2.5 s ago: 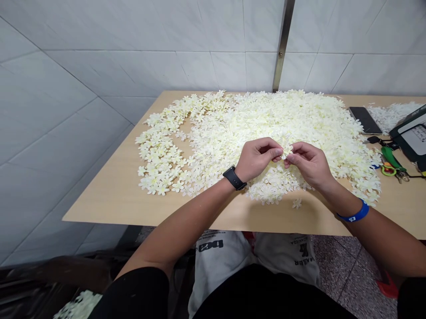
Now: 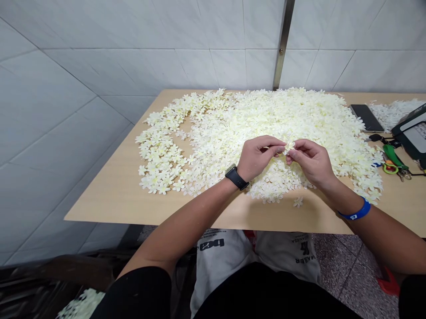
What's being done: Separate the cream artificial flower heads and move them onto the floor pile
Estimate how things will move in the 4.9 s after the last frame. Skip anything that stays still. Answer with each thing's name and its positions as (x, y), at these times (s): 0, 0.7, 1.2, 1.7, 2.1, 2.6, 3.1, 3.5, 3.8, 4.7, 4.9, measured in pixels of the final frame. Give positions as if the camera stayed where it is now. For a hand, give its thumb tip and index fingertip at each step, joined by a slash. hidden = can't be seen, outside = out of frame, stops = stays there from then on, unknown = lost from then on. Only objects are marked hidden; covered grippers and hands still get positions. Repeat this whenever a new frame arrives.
small stack of cream flower heads: (288, 148) (289, 147) (290, 147) (295, 143) (288, 146) (289, 147) (295, 144) (295, 141) (301, 140) (290, 148) (290, 146)
left hand: (283, 147)/(287, 148) (285, 148)/(286, 150) (287, 150)/(288, 152) (276, 138)/(275, 137) (283, 146)/(286, 148) (284, 148)/(287, 150) (278, 135)/(275, 141) (279, 136)/(276, 139) (282, 141)/(280, 143) (287, 149)/(288, 151) (285, 144)/(282, 149)
right hand: (288, 152)/(291, 151) (286, 154)/(291, 152) (288, 152)/(291, 152) (292, 147)/(298, 148) (288, 151)/(291, 151) (288, 152)/(291, 152) (290, 148)/(296, 149) (294, 142)/(299, 145) (298, 143)/(303, 145) (288, 152)/(292, 152) (289, 150)/(293, 152)

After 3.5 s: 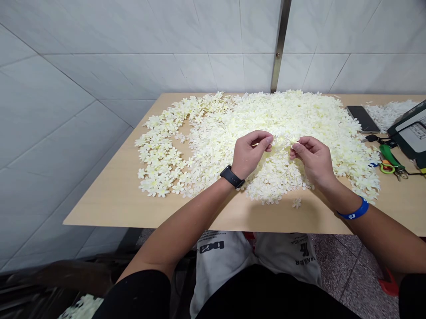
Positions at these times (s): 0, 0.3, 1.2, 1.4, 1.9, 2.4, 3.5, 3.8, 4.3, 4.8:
small stack of cream flower heads: (293, 143) (298, 141) (288, 149) (287, 148) (291, 145) (287, 148) (285, 149) stops
left hand: (276, 138)/(273, 141) (280, 142)/(278, 144) (285, 151)/(285, 152) (283, 146)/(280, 151) (278, 145)/(277, 148) (284, 150)/(287, 150) (280, 148)/(281, 152) (288, 153)/(287, 149) (288, 151)/(284, 150) (286, 147)/(281, 148)
right hand: (292, 144)/(297, 146) (295, 144)/(300, 147) (285, 154)/(289, 154) (286, 151)/(291, 153) (288, 149)/(292, 151) (285, 152)/(289, 155) (288, 150)/(289, 155) stops

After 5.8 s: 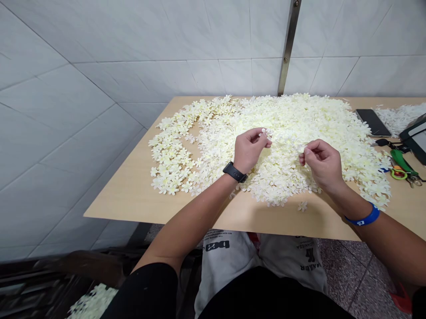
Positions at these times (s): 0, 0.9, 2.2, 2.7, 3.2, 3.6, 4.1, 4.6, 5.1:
small stack of cream flower heads: (266, 134) (292, 152) (288, 144) (283, 139) (292, 149) (294, 152) (293, 155) (291, 159) (295, 161)
left hand: (274, 134)/(272, 136) (297, 155)/(295, 154) (290, 145)/(289, 148) (287, 141)/(285, 140) (292, 149)/(289, 149) (295, 157)/(293, 152) (297, 154)/(291, 156) (296, 151)/(287, 161) (302, 156)/(288, 162)
right hand: (300, 152)/(303, 155) (296, 153)/(294, 159) (306, 149)/(305, 155) (319, 137)/(318, 140) (295, 154)/(298, 150) (298, 153)/(297, 160) (294, 158)/(297, 166) (295, 155)/(301, 171) (296, 156)/(306, 172)

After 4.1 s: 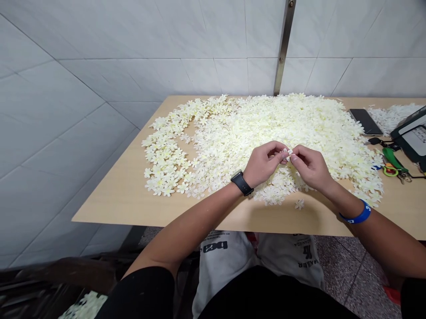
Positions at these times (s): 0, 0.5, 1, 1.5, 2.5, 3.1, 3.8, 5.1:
left hand: (293, 153)/(287, 155) (292, 149)/(283, 160) (298, 155)/(285, 160) (296, 159)/(284, 166) (292, 152)/(276, 164) (293, 153)/(291, 153) (279, 144)/(279, 148) (287, 152)/(284, 154)
right hand: (291, 156)/(293, 164) (291, 154)/(297, 169) (292, 155)/(302, 170) (288, 160)/(307, 170) (286, 159)/(294, 167) (291, 150)/(293, 158) (294, 149)/(298, 152) (288, 153)/(292, 158)

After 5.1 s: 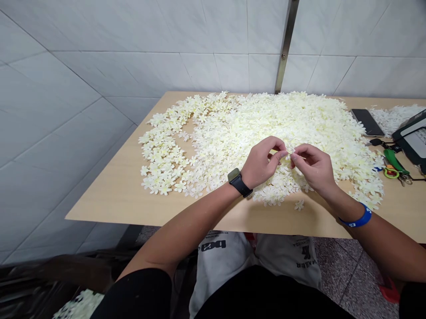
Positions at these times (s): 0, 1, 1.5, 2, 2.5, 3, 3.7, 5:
small stack of cream flower heads: (290, 152) (291, 153) (292, 150) (298, 146) (291, 152) (290, 151) (297, 148) (302, 145)
left hand: (288, 152)/(285, 154) (288, 153)/(290, 154) (285, 151)/(284, 156) (278, 145)/(278, 144) (288, 151)/(287, 155) (285, 148)/(281, 154) (284, 143)/(277, 152) (286, 149)/(274, 150)
right hand: (290, 154)/(293, 158) (291, 154)/(291, 156) (294, 153)/(294, 155) (299, 147)/(300, 148) (292, 153)/(292, 158) (296, 150)/(296, 155) (298, 148)/(299, 153) (303, 146)/(304, 149)

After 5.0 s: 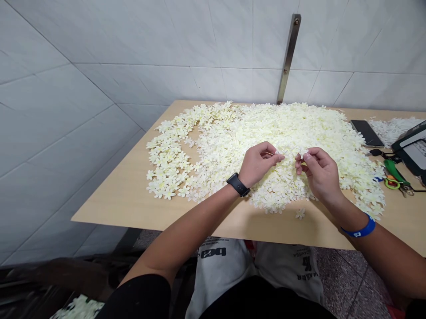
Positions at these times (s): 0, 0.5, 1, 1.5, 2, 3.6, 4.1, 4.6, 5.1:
left hand: (287, 157)/(276, 158) (286, 152)/(276, 157) (288, 159)/(290, 153) (289, 161)/(288, 157) (284, 153)/(286, 149) (184, 139)/(185, 138) (189, 137)/(193, 137) (185, 139)/(189, 139) (194, 145)/(190, 140)
right hand: (304, 155)/(304, 157) (301, 156)/(302, 160) (303, 156)/(302, 158) (302, 155)/(302, 157) (304, 153)/(303, 155) (299, 162)/(292, 158) (299, 163)/(292, 161) stops

